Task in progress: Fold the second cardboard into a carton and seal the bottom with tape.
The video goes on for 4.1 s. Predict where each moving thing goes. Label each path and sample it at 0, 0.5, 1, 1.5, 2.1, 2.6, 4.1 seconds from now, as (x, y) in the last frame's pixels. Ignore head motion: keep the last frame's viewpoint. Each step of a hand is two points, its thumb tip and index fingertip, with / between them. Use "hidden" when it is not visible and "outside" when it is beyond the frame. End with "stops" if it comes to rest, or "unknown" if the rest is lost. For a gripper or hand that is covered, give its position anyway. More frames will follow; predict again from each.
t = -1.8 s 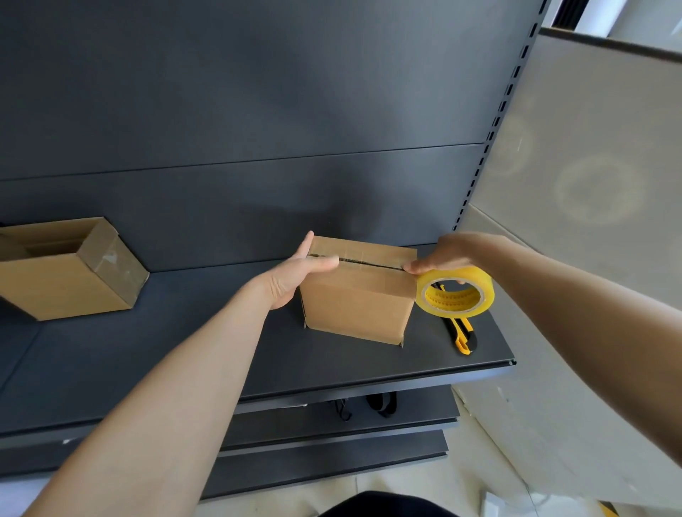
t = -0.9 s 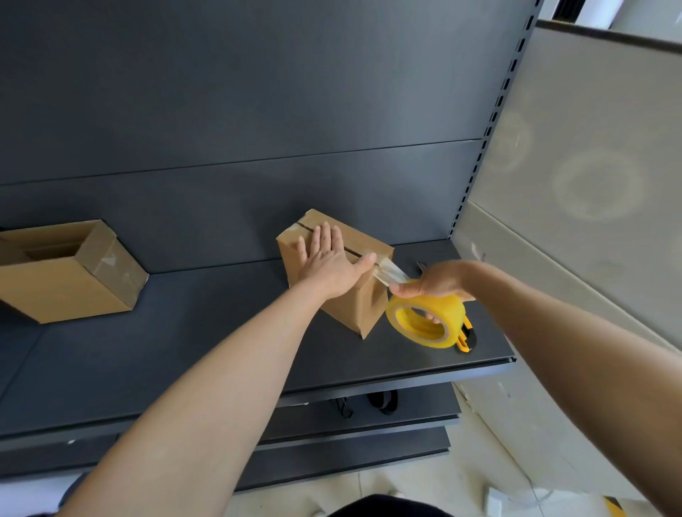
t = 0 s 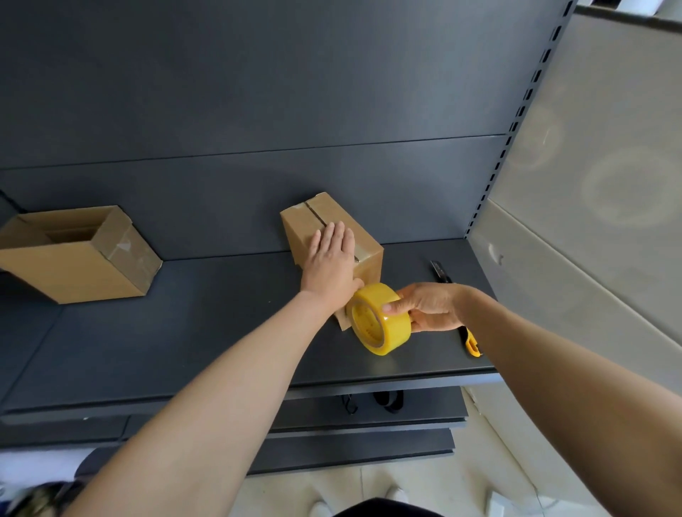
yellow tape roll: (379, 319) (373, 318) (375, 324) (366, 327) (353, 331) (333, 331) (447, 319)
yellow and black utility knife: (459, 314) (459, 314) (465, 309) (459, 280) (392, 290) (418, 296) (407, 301)
left hand: (365, 272)/(348, 219) (349, 286)/(332, 297) (356, 297)/(345, 298) (342, 288)/(338, 299) (339, 289)/(332, 296) (328, 287)/(317, 293) (437, 306)/(428, 306)
right hand: (380, 315)/(372, 316) (365, 314)/(360, 313) (460, 313)/(477, 297) (442, 290)/(438, 281) (406, 290)/(390, 277) (425, 304)/(419, 284) (448, 282)/(454, 291)

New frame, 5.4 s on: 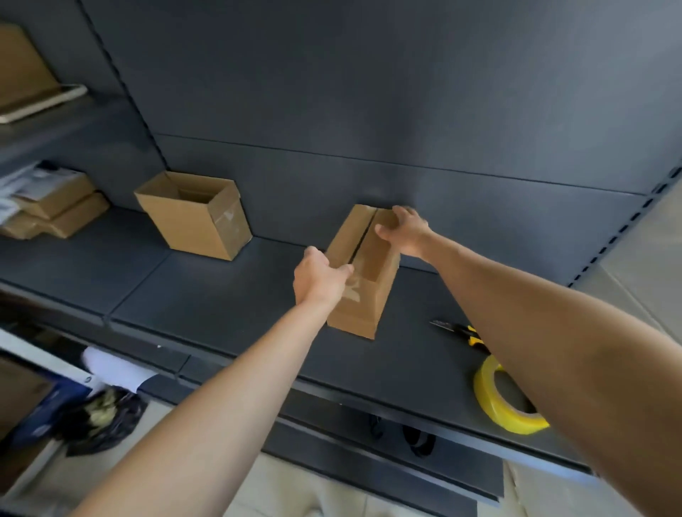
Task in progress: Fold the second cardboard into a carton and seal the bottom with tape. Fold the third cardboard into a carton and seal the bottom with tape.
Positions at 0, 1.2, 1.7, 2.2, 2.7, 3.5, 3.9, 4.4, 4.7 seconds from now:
brown cardboard carton: (362, 271) (358, 264) (291, 250) (177, 269) (142, 256) (164, 226) stops
left hand: (349, 262)/(328, 263) (311, 276)/(323, 260) (239, 283)/(246, 254) (139, 299)/(147, 282) (122, 275)/(120, 268) outside unknown
right hand: (377, 224)/(396, 206) (399, 202)/(405, 235) (342, 265)/(342, 252) (234, 297)/(226, 276) (180, 280)/(188, 259) outside/(1, 162) outside unknown

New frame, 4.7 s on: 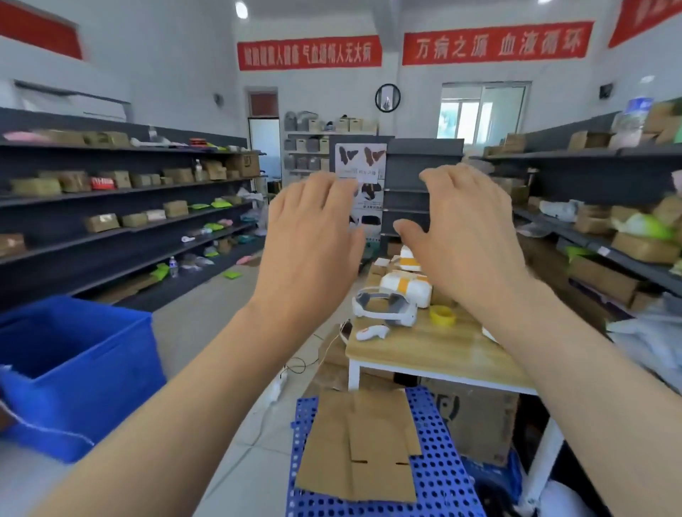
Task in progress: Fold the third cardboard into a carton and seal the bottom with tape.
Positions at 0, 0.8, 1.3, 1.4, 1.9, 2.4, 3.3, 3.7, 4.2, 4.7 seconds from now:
small slotted cardboard carton: (380, 458) (380, 458) (374, 473) (371, 477) (370, 477) (383, 407) outside hidden hidden hidden
flat cardboard blank: (327, 456) (327, 456) (325, 480) (321, 482) (328, 477) (336, 415) outside hidden hidden hidden
left hand: (356, 223)/(351, 187) (337, 453)/(324, 447) (312, 495)/(295, 498) (312, 498)/(295, 505) (324, 489)/(316, 497) (322, 419)/(319, 421) outside unknown
right hand: (397, 214)/(421, 169) (400, 450)/(412, 437) (386, 483)/(409, 487) (385, 489)/(405, 495) (386, 484)/(391, 489) (406, 407)/(407, 411) unknown

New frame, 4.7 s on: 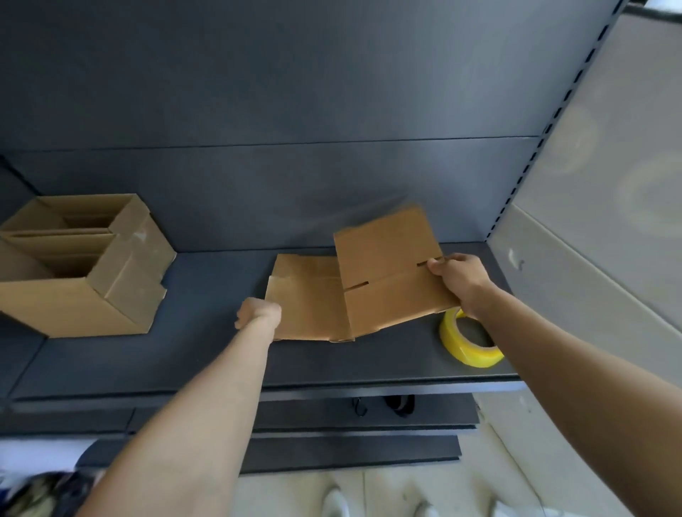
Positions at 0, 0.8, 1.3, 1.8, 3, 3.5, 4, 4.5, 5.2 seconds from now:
small slotted cardboard carton: (392, 272) (439, 299) (441, 286) (430, 278) (432, 275) (444, 289) (453, 292) (446, 296) (454, 339)
flat cardboard blank: (309, 298) (486, 327) stops
left hand: (275, 312)/(263, 313) (402, 242)/(365, 223) (394, 237)/(373, 229) (395, 238)/(355, 235) (398, 243)/(388, 241) (402, 246)/(365, 255) (438, 267)/(393, 257) (433, 265)/(402, 261) (467, 298)/(456, 283)
right hand: (426, 259)/(429, 265) (459, 257)/(456, 260) (471, 243)/(465, 246) (448, 259)/(446, 252) (463, 246)/(457, 254) (453, 250)/(457, 256) (456, 234)/(480, 253) (446, 236)/(470, 259) (441, 242)/(431, 265)

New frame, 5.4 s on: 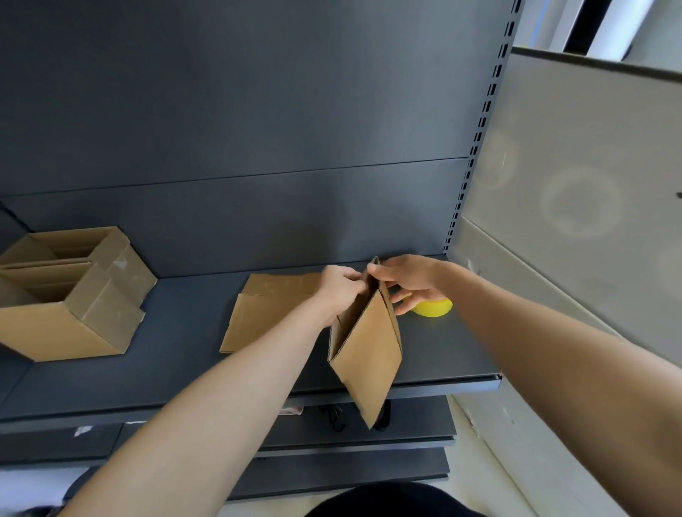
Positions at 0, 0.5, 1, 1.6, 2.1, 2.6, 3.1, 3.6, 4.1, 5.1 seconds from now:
small slotted cardboard carton: (367, 341) (373, 319) (362, 314) (370, 306) (370, 303) (374, 304) (370, 301) (375, 302) (368, 305) (373, 310)
left hand: (365, 285)/(372, 283) (369, 278)/(366, 277) (335, 274)/(311, 284) (328, 276)/(329, 273) (329, 274)/(332, 268) (342, 277)/(340, 270) (342, 277)/(353, 275) (370, 293)/(355, 276) (357, 292)/(340, 277) (364, 286)/(356, 286)
right hand: (368, 267)/(373, 278) (399, 268)/(388, 253) (396, 278)/(382, 270) (401, 256)/(396, 263) (400, 257)/(397, 269) (397, 259)/(399, 267) (393, 255)/(396, 265) (395, 294)/(397, 277) (405, 295)/(389, 280) (395, 284)/(388, 277)

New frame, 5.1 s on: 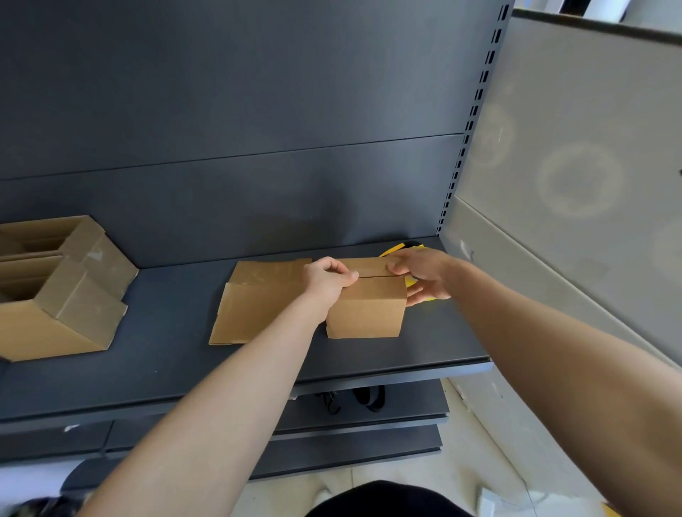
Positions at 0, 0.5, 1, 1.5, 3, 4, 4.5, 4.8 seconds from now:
yellow tape roll: (416, 286) (433, 279) (439, 270) (453, 251) (385, 255) (395, 252) (419, 266) (430, 271)
small slotted cardboard carton: (365, 298) (366, 300) (367, 299) (372, 304) (367, 306) (361, 307) (364, 311) (368, 312)
left hand: (356, 275)/(348, 275) (354, 271)/(359, 272) (353, 277)/(365, 274) (361, 281)/(370, 278) (350, 266)/(359, 264) (370, 249)/(378, 254) (397, 242)/(395, 250) (396, 245)/(390, 249)
right hand: (388, 271)/(380, 264) (433, 265)/(421, 264) (434, 283)/(427, 275) (402, 219)/(408, 236) (393, 226)/(389, 237) (410, 222)/(404, 233) (409, 242)/(411, 249) (401, 241)/(409, 244)

